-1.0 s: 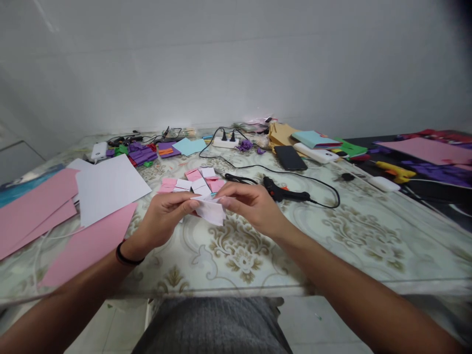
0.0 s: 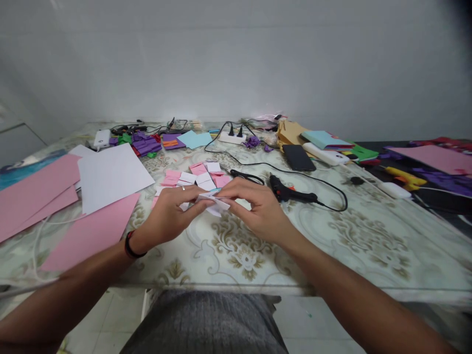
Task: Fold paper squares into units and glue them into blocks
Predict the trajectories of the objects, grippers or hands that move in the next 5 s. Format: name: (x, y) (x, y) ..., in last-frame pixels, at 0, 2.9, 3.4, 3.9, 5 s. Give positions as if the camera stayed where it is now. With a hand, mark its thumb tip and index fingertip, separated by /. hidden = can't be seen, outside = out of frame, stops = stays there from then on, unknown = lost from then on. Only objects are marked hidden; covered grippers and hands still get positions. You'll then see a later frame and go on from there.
right hand: (221, 200)/(214, 203) (216, 208)/(218, 213) (213, 212)/(213, 215) (213, 212)/(213, 192) (211, 209)/(228, 218)

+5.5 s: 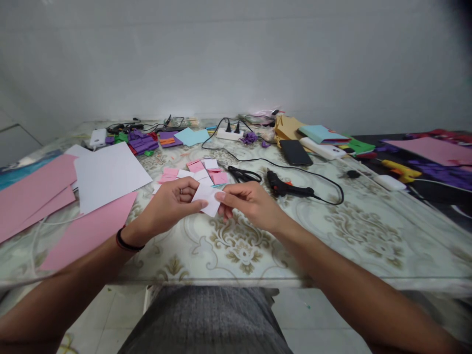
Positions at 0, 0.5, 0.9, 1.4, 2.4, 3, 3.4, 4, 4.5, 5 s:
small folded white paper: (208, 200) (210, 190) (210, 203) (208, 209) (207, 209) (211, 220) (214, 224) (215, 226) (205, 212) (207, 200)
left hand: (211, 205)/(203, 197) (215, 206)/(210, 210) (209, 214)/(203, 218) (209, 208)/(200, 220) (206, 203)/(191, 221) (207, 211)/(193, 226) (209, 213)/(189, 226) (210, 215)/(189, 225) (206, 197)/(195, 214) (213, 205)/(206, 209)
right hand: (214, 196)/(222, 215) (210, 205)/(226, 214) (212, 204)/(206, 191) (218, 202)/(205, 204) (217, 203)/(202, 200) (211, 205)/(215, 209) (210, 209)/(214, 210) (208, 207)/(213, 209) (209, 203)/(215, 208) (214, 193)/(217, 198)

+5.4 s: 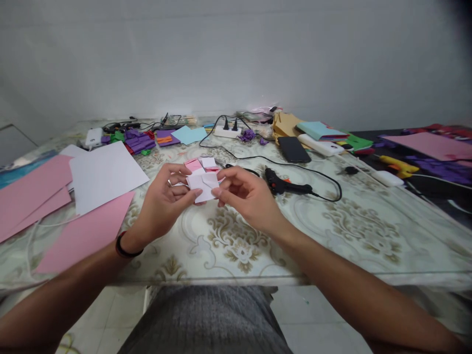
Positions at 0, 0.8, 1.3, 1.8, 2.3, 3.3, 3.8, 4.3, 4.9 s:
small folded white paper: (204, 187) (207, 181) (206, 181) (208, 182) (206, 185) (205, 188) (205, 187) (203, 189) (203, 198)
left hand: (202, 191)/(187, 173) (200, 191)/(190, 178) (204, 191)/(194, 188) (207, 194)/(207, 192) (201, 197)/(207, 191) (205, 195)/(189, 190) (204, 190)/(188, 183) (207, 196)/(210, 193) (203, 197)/(203, 203)
right hand: (212, 191)/(216, 181) (212, 190)/(223, 179) (212, 190)/(223, 178) (213, 193)/(218, 170) (215, 196)/(205, 173) (215, 194)/(209, 189) (213, 194)/(213, 193) (210, 191)/(218, 190) (207, 193)/(211, 196)

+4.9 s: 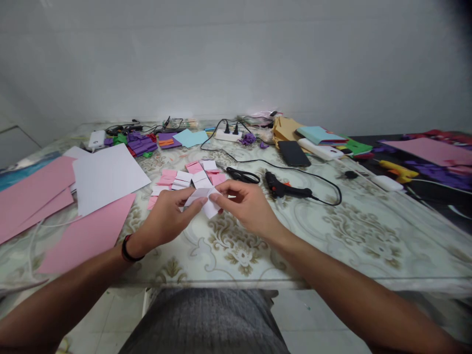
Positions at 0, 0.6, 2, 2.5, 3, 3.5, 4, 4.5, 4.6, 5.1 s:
small folded white paper: (204, 201) (205, 200) (205, 206) (205, 200) (206, 191) (208, 197) (212, 199) stops
left hand: (205, 199)/(204, 206) (209, 200)/(209, 207) (208, 203)/(208, 217) (213, 207)/(211, 211) (205, 191)/(196, 207) (206, 197)/(200, 206) (206, 194)/(204, 196) (206, 197)/(207, 202) (205, 197)/(208, 200) (208, 200)/(213, 200)
right hand: (209, 196)/(212, 198) (210, 195)/(209, 199) (207, 198)/(213, 202) (213, 191)/(217, 196) (212, 193)/(222, 197) (210, 196)/(224, 205) (209, 200)/(211, 204) stops

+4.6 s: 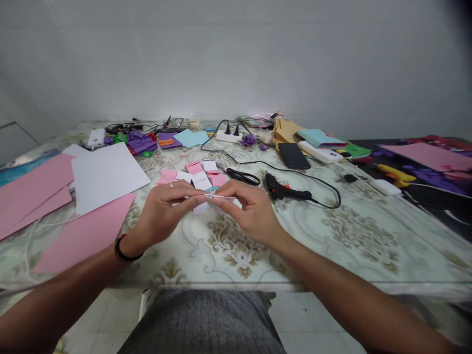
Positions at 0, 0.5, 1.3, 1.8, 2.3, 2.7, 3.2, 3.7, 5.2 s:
small folded white paper: (209, 201) (211, 203) (214, 221) (213, 207) (210, 201) (202, 204) (201, 204) (200, 212) (207, 195)
left hand: (206, 198)/(209, 201) (209, 201)/(213, 201) (208, 209)/(204, 219) (207, 200)/(199, 215) (204, 198)/(198, 209) (208, 203)/(203, 214) (205, 202)/(195, 214) (206, 208)/(195, 220) (206, 196)/(202, 174)
right hand: (211, 200)/(214, 205) (212, 200)/(212, 203) (208, 211)/(212, 216) (208, 212)/(211, 215) (207, 215)/(209, 213) (207, 211)/(215, 209) (204, 205)/(214, 208) (206, 211)/(219, 218) (213, 193)/(219, 198)

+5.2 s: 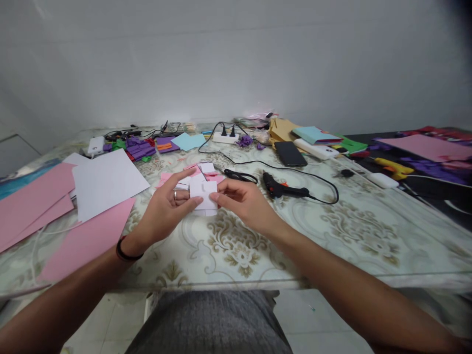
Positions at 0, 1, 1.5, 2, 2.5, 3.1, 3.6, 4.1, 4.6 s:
small folded white paper: (204, 197) (205, 196) (205, 199) (205, 203) (206, 202) (205, 195) (206, 191) (206, 196) (206, 220)
left hand: (203, 198)/(199, 176) (203, 191)/(196, 205) (204, 193)/(196, 206) (196, 190)/(195, 211) (201, 192)/(198, 208) (202, 199)/(188, 183) (195, 199)/(202, 203) (198, 195)/(197, 185) (200, 219)/(204, 217)
right hand: (210, 195)/(216, 199) (210, 194)/(217, 196) (211, 195)/(212, 178) (207, 201)/(203, 201) (209, 198)/(206, 200) (212, 194)/(211, 188) (216, 194)/(214, 200) (210, 199)/(212, 196) (209, 216)/(207, 216)

